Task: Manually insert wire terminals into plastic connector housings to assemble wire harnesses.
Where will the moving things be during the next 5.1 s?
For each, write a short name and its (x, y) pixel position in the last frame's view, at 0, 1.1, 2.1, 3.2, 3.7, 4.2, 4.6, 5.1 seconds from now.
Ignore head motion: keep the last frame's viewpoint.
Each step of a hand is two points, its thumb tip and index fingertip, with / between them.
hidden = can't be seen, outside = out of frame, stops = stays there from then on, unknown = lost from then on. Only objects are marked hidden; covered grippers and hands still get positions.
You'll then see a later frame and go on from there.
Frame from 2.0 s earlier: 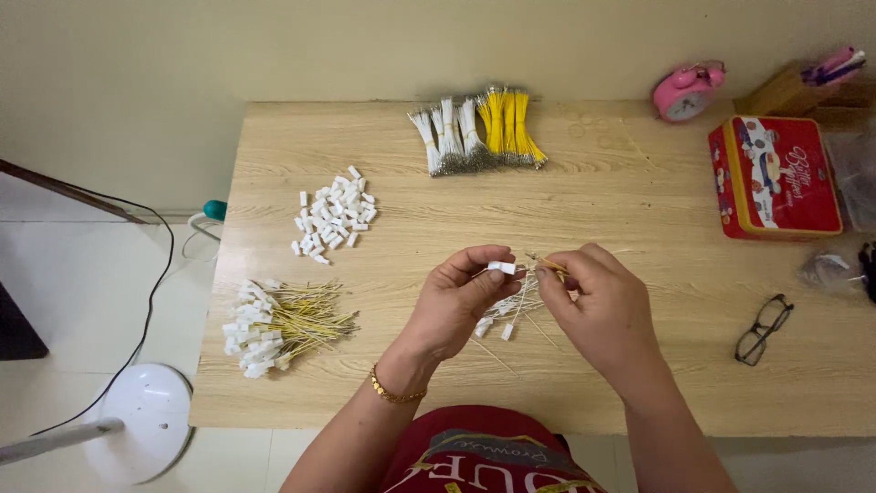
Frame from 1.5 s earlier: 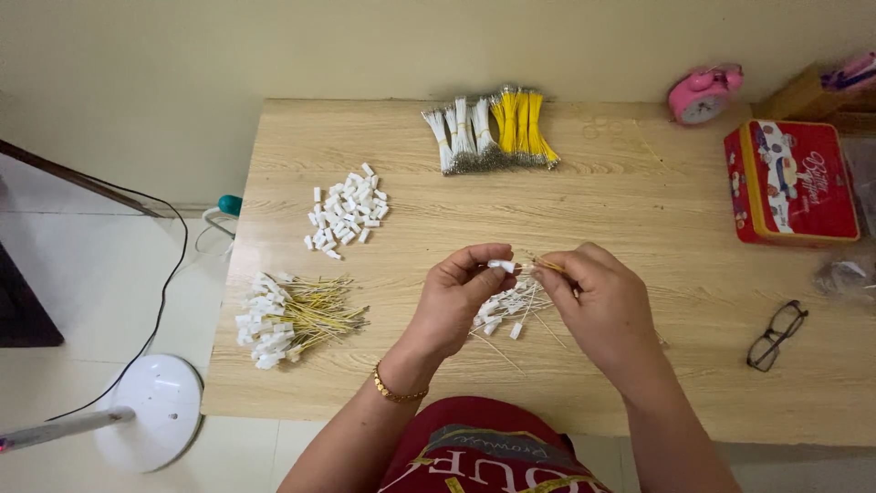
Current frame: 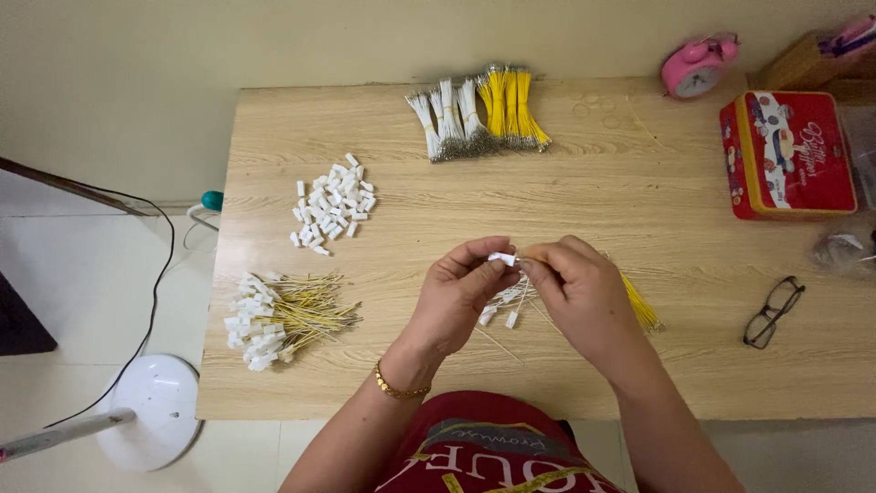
white connector housing with wire: (502, 259) (478, 209) (468, 216) stops
a few yellow wires: (531, 260) (608, 250) (554, 259) (547, 272) (555, 260) (553, 261) (551, 261) (536, 258)
left hand: (500, 265)/(502, 241) (479, 227)/(475, 199) (514, 274)/(516, 255) (512, 262)/(510, 260) (512, 260)/(511, 260) (496, 251)/(508, 242) (498, 254)/(505, 247) (502, 252)/(505, 252)
right hand: (530, 265)/(522, 265) (616, 257)/(614, 255) (545, 267)/(546, 259) (529, 278)/(528, 275) (525, 270)/(528, 261) (531, 267)/(528, 265) (528, 271)/(528, 269) (524, 264)/(524, 266)

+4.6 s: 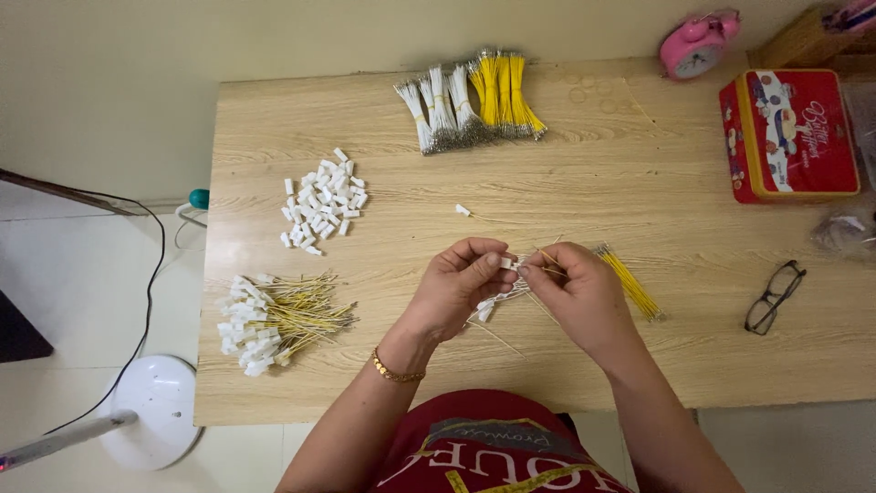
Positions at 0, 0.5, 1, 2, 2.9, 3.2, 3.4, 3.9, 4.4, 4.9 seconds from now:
white connector housing with wire: (506, 263) (508, 261) (490, 211) (462, 209) stops
white connector housing with wire: hidden hidden hidden hidden (491, 250) (495, 252) (498, 250) (509, 238) (482, 208) (477, 205)
bunch of yellow wires: hidden hidden hidden hidden hidden hidden hidden hidden (608, 263) (646, 246)
left hand: (495, 255)/(502, 246) (499, 252)/(502, 250) (489, 201)/(489, 199) (481, 238)/(485, 227) (490, 251)/(493, 234) (494, 259)/(496, 242) (495, 253)/(497, 237) (510, 238)/(510, 224) (476, 216)/(481, 198) (490, 264)/(495, 252)
right hand: (526, 274)/(526, 272) (522, 265)/(522, 266) (538, 212)/(532, 212) (526, 241)/(523, 238) (526, 266)/(527, 263) (520, 259)/(513, 254) (522, 254)/(520, 251) (529, 241)/(529, 236) (613, 272)/(619, 270) (649, 257)/(652, 250)

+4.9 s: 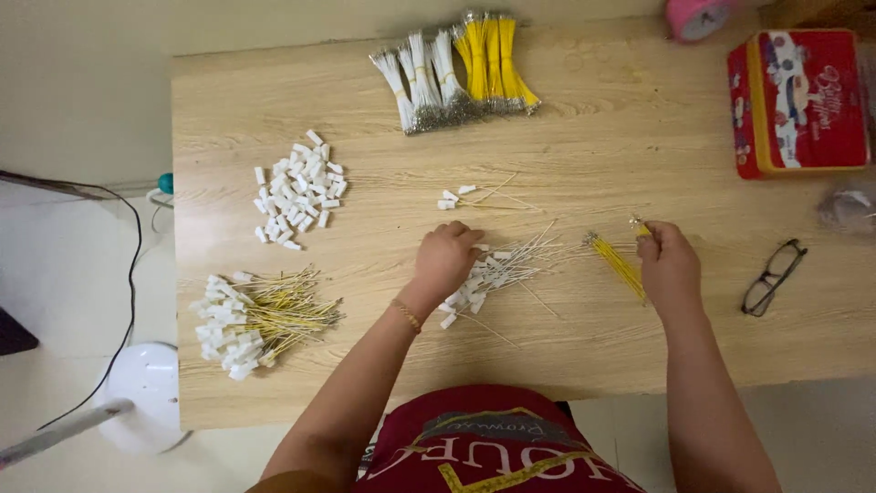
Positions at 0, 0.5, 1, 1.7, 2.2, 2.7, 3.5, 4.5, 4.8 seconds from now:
white connector housing with wire: hidden hidden (485, 266) (476, 261) (471, 258) (475, 258) (480, 258) (474, 212) (451, 208)
bunch of yellow wires: (641, 229) (649, 239) (555, 241) (529, 258) (527, 257) (516, 260) (503, 254) (498, 205) (582, 194)
left hand: (475, 251)/(481, 239) (479, 256)/(482, 246) (490, 271)/(484, 242) (457, 255)/(474, 243) (451, 246)/(466, 233) (456, 254)/(476, 247) (462, 244)/(473, 256) (461, 200)/(468, 210) (446, 204)/(425, 192)
right hand: (644, 241)/(647, 233) (636, 236)/(635, 246) (533, 254)/(543, 258) (505, 271)/(511, 269) (506, 270)/(513, 260) (499, 272)/(502, 266) (494, 267)/(502, 259) (498, 216)/(500, 212) (567, 202)/(571, 204)

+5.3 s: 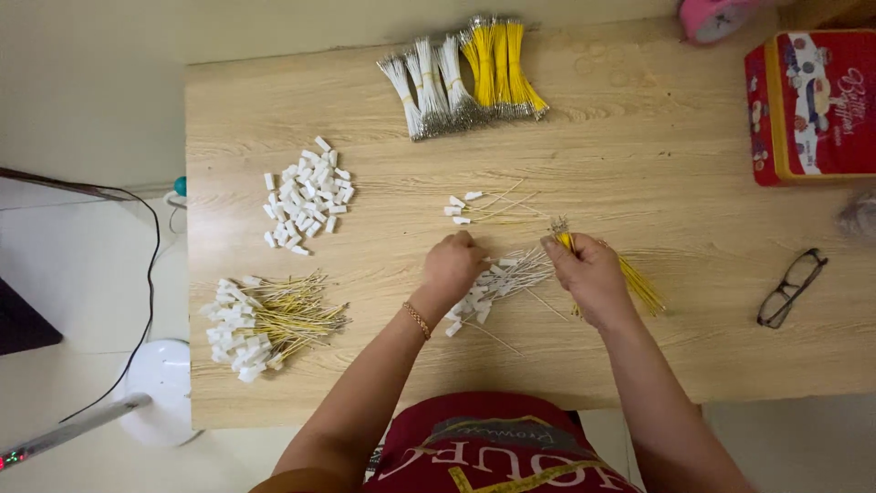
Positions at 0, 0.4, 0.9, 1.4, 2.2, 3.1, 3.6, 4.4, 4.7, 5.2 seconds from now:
white connector housing with wire: hidden hidden hidden (488, 261) (487, 261) (483, 227) (459, 223) stops
bunch of yellow wires: (564, 240) (556, 251) (542, 263) (545, 263) (532, 253) (553, 214) (592, 235) (546, 265) (535, 275) (535, 264)
left hand: (489, 267)/(482, 257) (485, 257)/(484, 248) (498, 271)/(499, 260) (488, 263)/(486, 238) (481, 262)/(479, 238) (484, 231)/(480, 213) (508, 269)/(508, 258) (490, 250)/(497, 245) (483, 250)/(488, 258) (491, 249)/(492, 260)
right hand: (547, 242)/(553, 261) (532, 252)/(536, 247) (517, 275)/(525, 268) (519, 272)/(525, 269) (517, 274)/(522, 272) (544, 220)/(541, 227) (576, 237)/(580, 246) (523, 271)/(535, 292) (523, 288)/(528, 296) (525, 281)/(527, 284)

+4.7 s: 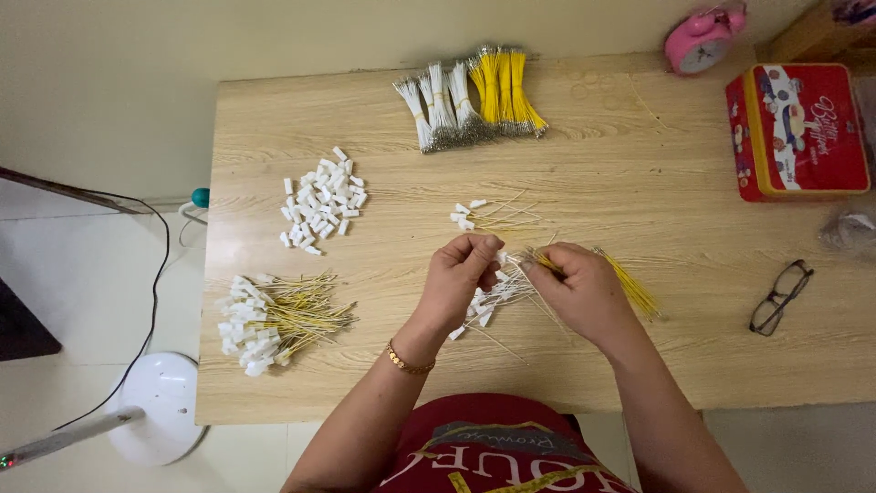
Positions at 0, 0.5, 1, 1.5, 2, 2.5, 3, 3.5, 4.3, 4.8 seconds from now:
white connector housing with wire: (504, 257) (505, 257) (505, 251) (489, 220) (475, 216) (475, 216) (475, 216) hidden hidden hidden
white connector housing with wire: hidden hidden hidden hidden hidden hidden hidden (469, 277) (489, 257) (479, 245)
bunch of yellow wires: (543, 260) (543, 251) (527, 247) (577, 203) (610, 245) (560, 255) (548, 267) (530, 263) (533, 246) (538, 243)
left hand: (494, 238)/(499, 248) (501, 239)/(502, 251) (499, 235)/(498, 250) (491, 211)/(489, 217) (477, 269)/(473, 263) (463, 327)/(462, 317) (461, 318)/(462, 308) (476, 286)/(476, 266) (489, 253)/(491, 247) (479, 250)/(474, 227)
right hand: (533, 272)/(537, 280) (534, 265)/(536, 270) (518, 258)/(522, 251) (570, 210)/(566, 214) (598, 250)/(600, 255) (543, 261)/(548, 271) (530, 280)/(532, 277) (513, 273)/(512, 276) (509, 260)/(513, 267) (517, 257)/(522, 264)

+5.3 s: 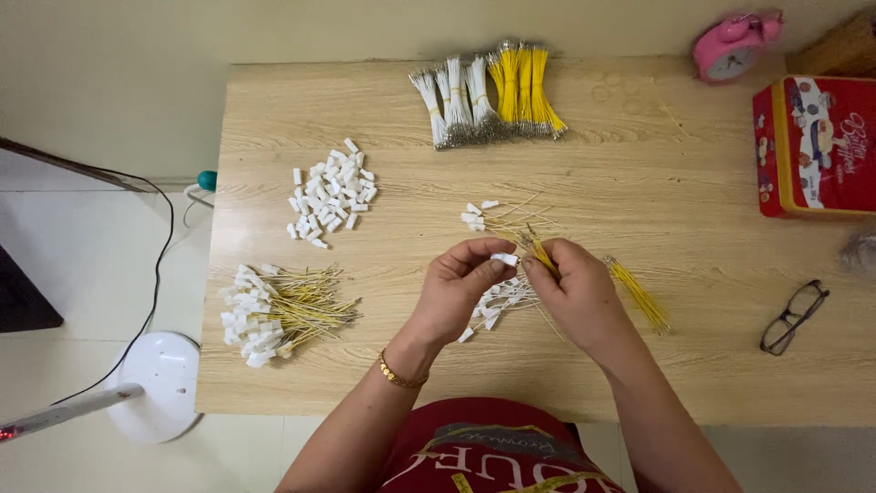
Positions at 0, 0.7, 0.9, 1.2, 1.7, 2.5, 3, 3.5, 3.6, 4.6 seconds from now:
white connector housing with wire: (504, 259) (501, 222) (490, 228) (479, 238) (479, 238) (479, 238) (479, 238) (479, 238) (479, 238) hidden
bunch of yellow wires: (541, 255) (594, 220) (645, 236) (597, 258) (569, 262) (563, 271) (552, 276) (550, 271) (548, 272) (620, 260)
left hand: (502, 265)/(503, 243) (496, 234)/(498, 219) (481, 234)/(490, 219) (490, 272)/(495, 257) (493, 283)/(486, 273) (508, 284)/(507, 262) (512, 283)/(513, 262) (511, 280)/(514, 265) (510, 278)/(514, 264) (511, 261)/(516, 252)
right hand: (527, 266)/(529, 264) (595, 224)/(586, 226) (637, 241)/(631, 232) (589, 264)/(593, 271) (551, 273)/(553, 268) (536, 276)/(539, 269) (535, 284)/(545, 278) (538, 284)/(545, 281) (534, 285)/(542, 280) (613, 264)/(610, 262)

